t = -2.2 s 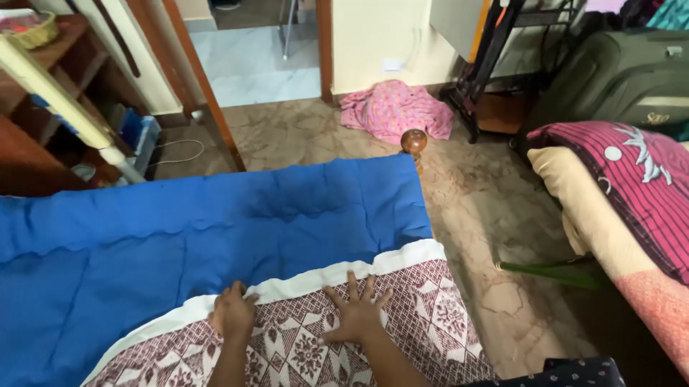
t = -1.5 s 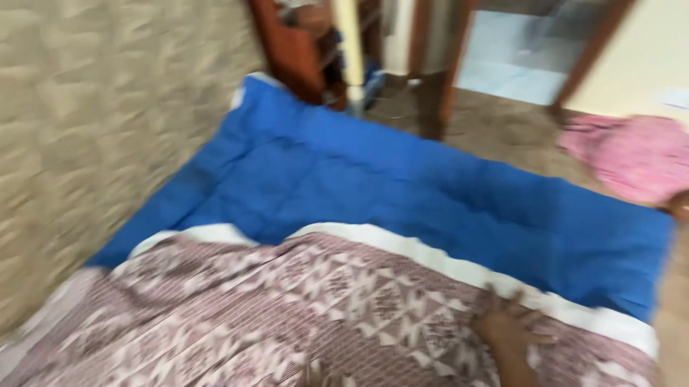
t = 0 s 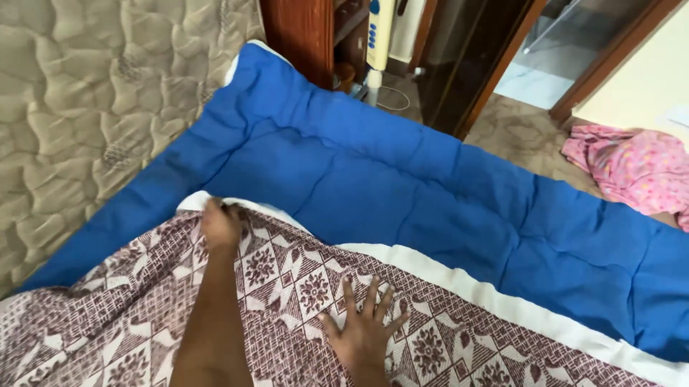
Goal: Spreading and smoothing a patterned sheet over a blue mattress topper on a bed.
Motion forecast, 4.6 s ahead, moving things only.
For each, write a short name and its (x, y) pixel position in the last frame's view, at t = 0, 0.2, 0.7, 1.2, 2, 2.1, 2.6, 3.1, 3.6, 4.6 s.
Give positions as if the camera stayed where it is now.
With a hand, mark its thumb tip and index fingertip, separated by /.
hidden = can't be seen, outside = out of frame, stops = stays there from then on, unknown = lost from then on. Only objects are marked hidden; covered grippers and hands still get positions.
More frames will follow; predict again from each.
maroon and white patterned sheet: (269, 312) (267, 306) (252, 312) (261, 317) (224, 328) (213, 347) outside outside (218, 358) outside
left hand: (237, 208)/(218, 198) (287, 230)/(279, 213) (361, 230)/(366, 226) (314, 276)/(319, 252) unknown
right hand: (315, 310)/(345, 271) (322, 304)/(347, 272) (330, 309)/(344, 273) (332, 284)/(352, 250) (336, 268)/(357, 243) (337, 269)/(359, 244) outside/(256, 352) outside outside/(206, 364) outside/(256, 376)

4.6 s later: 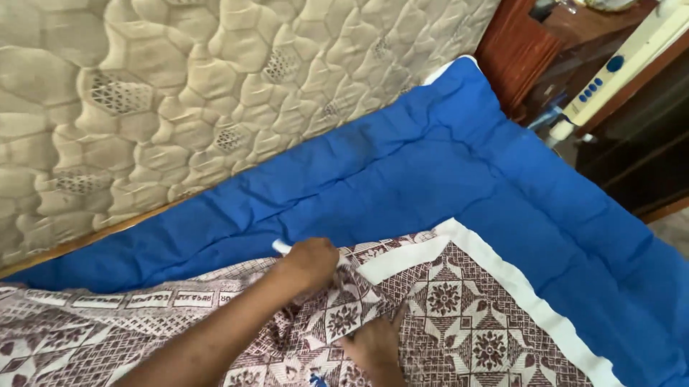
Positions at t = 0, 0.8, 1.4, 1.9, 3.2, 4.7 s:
maroon and white patterned sheet: (323, 322) (305, 280) (352, 276) (356, 274) (334, 269) (345, 265)
left hand: (328, 274)/(325, 270) (344, 308)/(338, 271) (336, 165)/(334, 141) (373, 175)/(375, 164) (402, 277)/(393, 250) (423, 273)/(432, 244)
right hand: (337, 334)/(361, 338) (344, 302)/(363, 273) (384, 271)/(416, 249) (385, 274)/(414, 251) (394, 280)/(405, 257) (409, 314)/(420, 279)

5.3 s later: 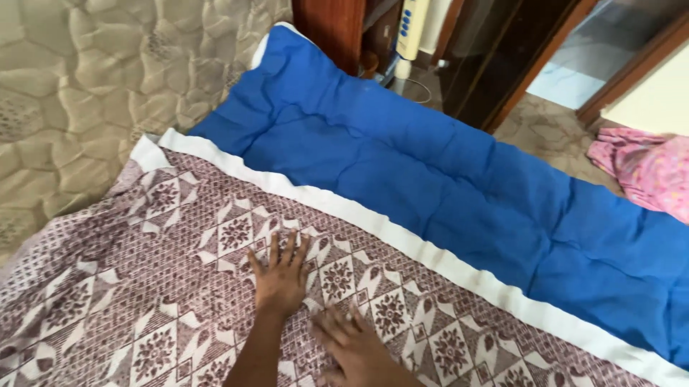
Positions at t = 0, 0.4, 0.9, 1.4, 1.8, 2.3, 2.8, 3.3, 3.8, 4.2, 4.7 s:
maroon and white patterned sheet: (237, 290) (259, 290) (351, 301) (377, 319) (370, 330) (374, 323) (416, 336) (432, 339) (487, 361) (527, 365) (540, 364)
left hand: (307, 265)/(308, 235) (308, 264)/(309, 236) (302, 262)/(303, 235) (448, 341)/(433, 307) (440, 331)/(446, 285) (463, 294)/(454, 264) (462, 293)/(454, 263) (459, 292)/(452, 263) (441, 287)/(438, 259) (424, 308)/(421, 284) outside/(688, 368)
right hand: (318, 368)/(317, 316) (401, 292)/(398, 261) (447, 350)/(444, 313) (465, 317)/(467, 288) (433, 344)/(421, 302) (494, 314)/(497, 277) outside/(515, 351) outside outside outside outside

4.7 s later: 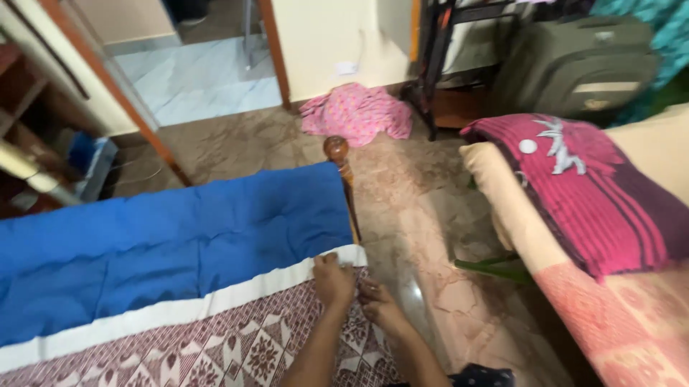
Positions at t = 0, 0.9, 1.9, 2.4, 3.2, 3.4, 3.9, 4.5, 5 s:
maroon and white patterned sheet: (242, 339) (200, 368) (204, 359) (187, 360) outside outside outside outside outside
left hand: (347, 266)/(332, 256) (345, 257)/(330, 232) (340, 250)/(324, 238) (299, 256)/(298, 247) outside/(186, 368) outside outside outside outside
right hand: (366, 309)/(363, 281) (353, 298)/(366, 283) (366, 268)/(353, 279) (348, 286)/(358, 275) (312, 318)/(313, 287) (312, 315)/(312, 284) (272, 325)/(270, 306) outside outside

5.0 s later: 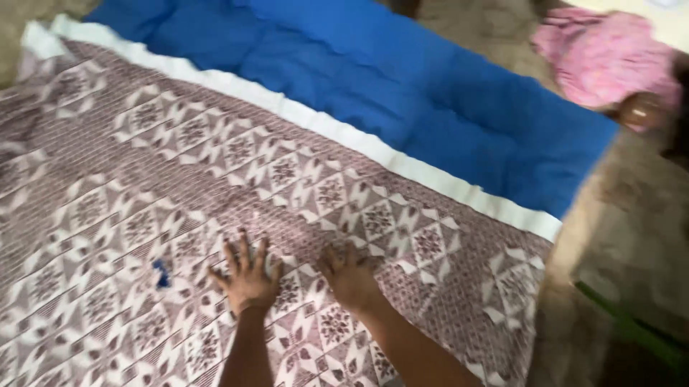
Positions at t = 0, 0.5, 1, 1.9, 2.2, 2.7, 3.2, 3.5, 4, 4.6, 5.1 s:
maroon and white patterned sheet: (237, 236) (317, 256) (363, 274) (354, 261) (345, 286) (316, 295) (322, 280) (333, 298) (325, 290) (348, 277) (387, 268)
right hand: (339, 282)/(318, 253) (436, 331)/(431, 302) outside outside/(477, 366) outside/(501, 382) outside/(497, 375) outside/(520, 365) (511, 373)/(513, 344) (499, 325)/(456, 299) (473, 362)/(490, 341) (458, 370)/(480, 333)

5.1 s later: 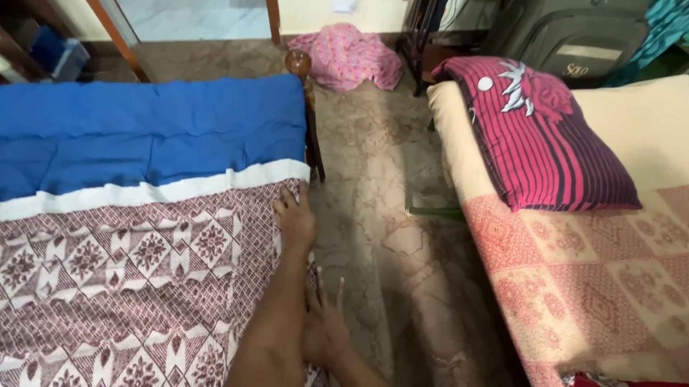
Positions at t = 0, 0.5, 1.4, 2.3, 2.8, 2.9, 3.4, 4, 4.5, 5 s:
maroon and white patterned sheet: (156, 290) (17, 383) outside (22, 356) (55, 345) (57, 346) (12, 377) outside outside outside
left hand: (305, 210)/(299, 181) (259, 307)/(239, 290) (244, 298)/(237, 275) (257, 266)/(255, 243) (68, 311)/(48, 291) (31, 335)/(4, 319) (247, 310)/(234, 285) (79, 356)/(63, 332) outside/(243, 361) outside
right hand: (279, 337)/(284, 290) (274, 319)/(284, 283) (226, 323)/(235, 277) (237, 278)/(254, 234) (241, 271)/(259, 237) (241, 271)/(259, 237) (243, 270)/(260, 237) (244, 272)/(261, 238) (251, 382)/(255, 345) (260, 383)/(269, 335)

